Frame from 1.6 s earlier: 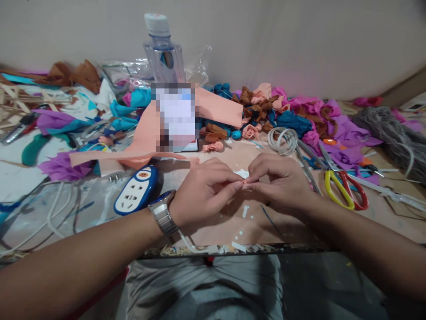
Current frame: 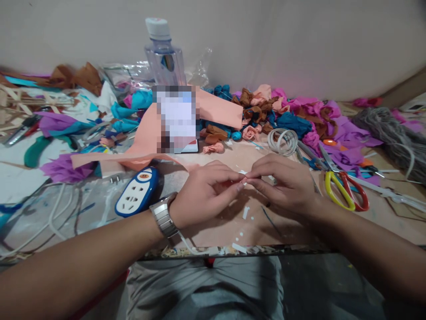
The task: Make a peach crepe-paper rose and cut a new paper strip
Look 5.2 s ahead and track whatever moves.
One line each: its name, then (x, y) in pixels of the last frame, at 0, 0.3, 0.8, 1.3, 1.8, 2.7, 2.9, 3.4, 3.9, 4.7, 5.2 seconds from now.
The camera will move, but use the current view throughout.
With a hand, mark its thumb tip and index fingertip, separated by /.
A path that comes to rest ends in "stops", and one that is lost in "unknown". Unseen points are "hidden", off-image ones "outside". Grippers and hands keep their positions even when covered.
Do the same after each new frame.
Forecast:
peach crepe-paper strip with rolled rosebud end: (160, 157) (159, 157) (160, 157) (159, 159) (157, 160) (158, 161) (157, 166) (160, 172) stops
left hand: (244, 186)/(250, 184) (245, 186)/(249, 184) (244, 185)/(251, 182) (244, 183)/(250, 180) (239, 186)/(254, 179) (240, 183)/(250, 185) (241, 184)/(252, 180) (242, 179)/(246, 163) (246, 185)/(251, 181) stops
right hand: (249, 183)/(246, 180) (248, 186)/(246, 183) (246, 183)/(244, 178) (247, 180)/(249, 179) (245, 184)/(250, 185) (246, 179)/(243, 177) (247, 182)/(247, 179) (249, 181)/(256, 178) (248, 183)/(256, 182) (247, 188)/(248, 186) (248, 181)/(243, 176)

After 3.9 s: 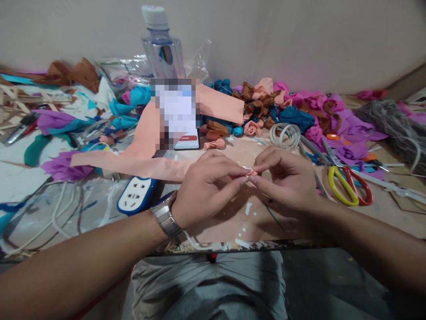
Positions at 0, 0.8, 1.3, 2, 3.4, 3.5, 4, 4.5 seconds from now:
left hand: (249, 181)/(254, 177) (247, 178)/(252, 177) (247, 178)/(254, 174) (247, 180)/(254, 175) (247, 178)/(256, 171) (247, 180)/(258, 171) (244, 180)/(259, 170) (249, 178)/(254, 172)
right hand: (251, 178)/(259, 177) (250, 183)/(251, 181) (251, 176)/(246, 172) (252, 173)/(252, 169) (250, 178)/(252, 175) stops

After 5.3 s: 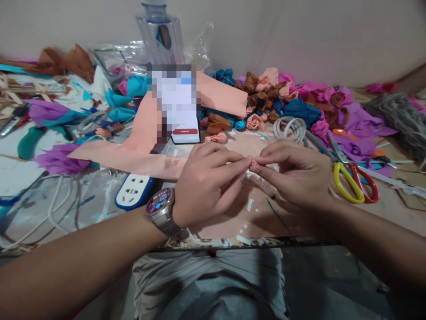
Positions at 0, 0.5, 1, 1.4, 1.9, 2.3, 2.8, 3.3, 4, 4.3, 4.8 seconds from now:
left hand: (243, 178)/(257, 164) (247, 180)/(264, 164) (247, 181)/(262, 162) (244, 171)/(251, 163) (245, 178)/(255, 171) (248, 180)/(257, 171) (253, 180)/(255, 174) (255, 183)/(252, 178) (249, 173)/(251, 170) (245, 173)/(254, 167) (242, 171)/(247, 158)
right hand: (252, 168)/(257, 166) (252, 166)/(258, 162) (253, 165)/(260, 163) (248, 174)/(260, 166) (249, 180)/(265, 171) (246, 180)/(260, 170) (249, 175)/(260, 174) (249, 175)/(259, 176) (251, 177)/(251, 173) (252, 174)/(256, 172) (249, 167)/(241, 164)

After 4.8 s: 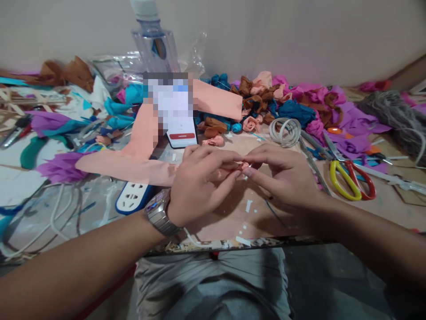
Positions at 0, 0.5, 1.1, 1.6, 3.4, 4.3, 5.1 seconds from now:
peach crepe-paper strip with rolled rosebud end: (156, 172) (155, 173) (156, 174) (156, 174) (246, 205) (244, 160) (248, 175)
left hand: (238, 173)/(243, 160) (241, 171)/(243, 168) (243, 178)/(250, 171) (250, 180)/(249, 175) (229, 192)/(233, 199) (210, 158)/(214, 167) (210, 164)/(217, 173)
right hand: (245, 169)/(237, 166) (247, 170)/(246, 167) (245, 174)/(249, 171) (244, 180)/(248, 176) (262, 200)/(270, 204) (274, 156)/(285, 154) (277, 134)/(260, 149)

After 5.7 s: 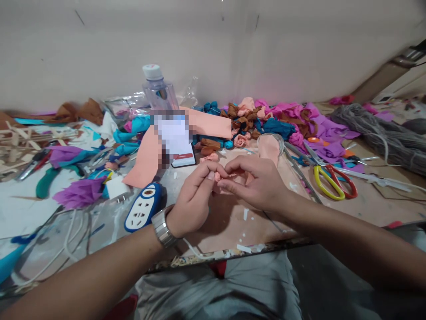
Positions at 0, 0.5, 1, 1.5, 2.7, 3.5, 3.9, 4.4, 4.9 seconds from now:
peach crepe-paper strip with rolled rosebud end: (230, 180) (234, 178) (239, 176) (243, 177) (245, 177) (244, 177) (243, 177) (226, 164) (214, 158)
left hand: (217, 173)/(225, 179) (222, 175)/(232, 172) (228, 179)/(225, 167) (230, 180)/(227, 167) (228, 179)/(229, 174) (227, 177)/(235, 174) (229, 176)/(231, 174) (190, 146)/(197, 151) (182, 143)/(192, 143)
right hand: (220, 184)/(224, 177) (222, 180)/(224, 175) (228, 176)/(225, 174) (231, 176)/(230, 177) (231, 177)/(235, 175) (228, 178)/(231, 175) (227, 180)/(229, 174) (268, 133)/(255, 139) (248, 170)/(245, 167)

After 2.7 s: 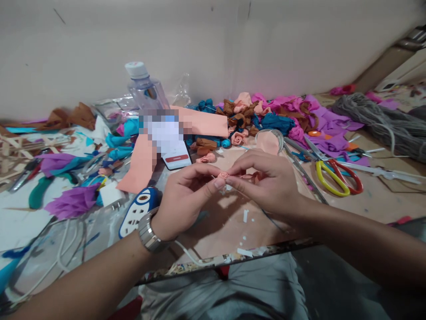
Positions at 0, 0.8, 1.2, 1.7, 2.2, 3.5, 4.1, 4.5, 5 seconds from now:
peach crepe-paper strip with rolled rosebud end: (241, 179) (241, 179) (240, 179) (221, 166) (208, 159) (231, 170) (242, 189) (228, 198) (238, 179)
left hand: (224, 182)/(224, 176) (223, 180)/(231, 176) (225, 179)/(227, 176) (181, 149)/(189, 154) (172, 145)/(184, 145) (173, 149)/(179, 156) (201, 165)/(209, 166) (210, 172)/(216, 170) (216, 177)/(228, 175)
right hand: (226, 180)/(230, 177) (224, 181)/(227, 177) (222, 183)/(224, 176) (265, 131)/(251, 137) (246, 170)/(243, 167) (269, 169)/(267, 169) (259, 136)/(251, 151) (214, 189)/(220, 178) (223, 181)/(223, 180)

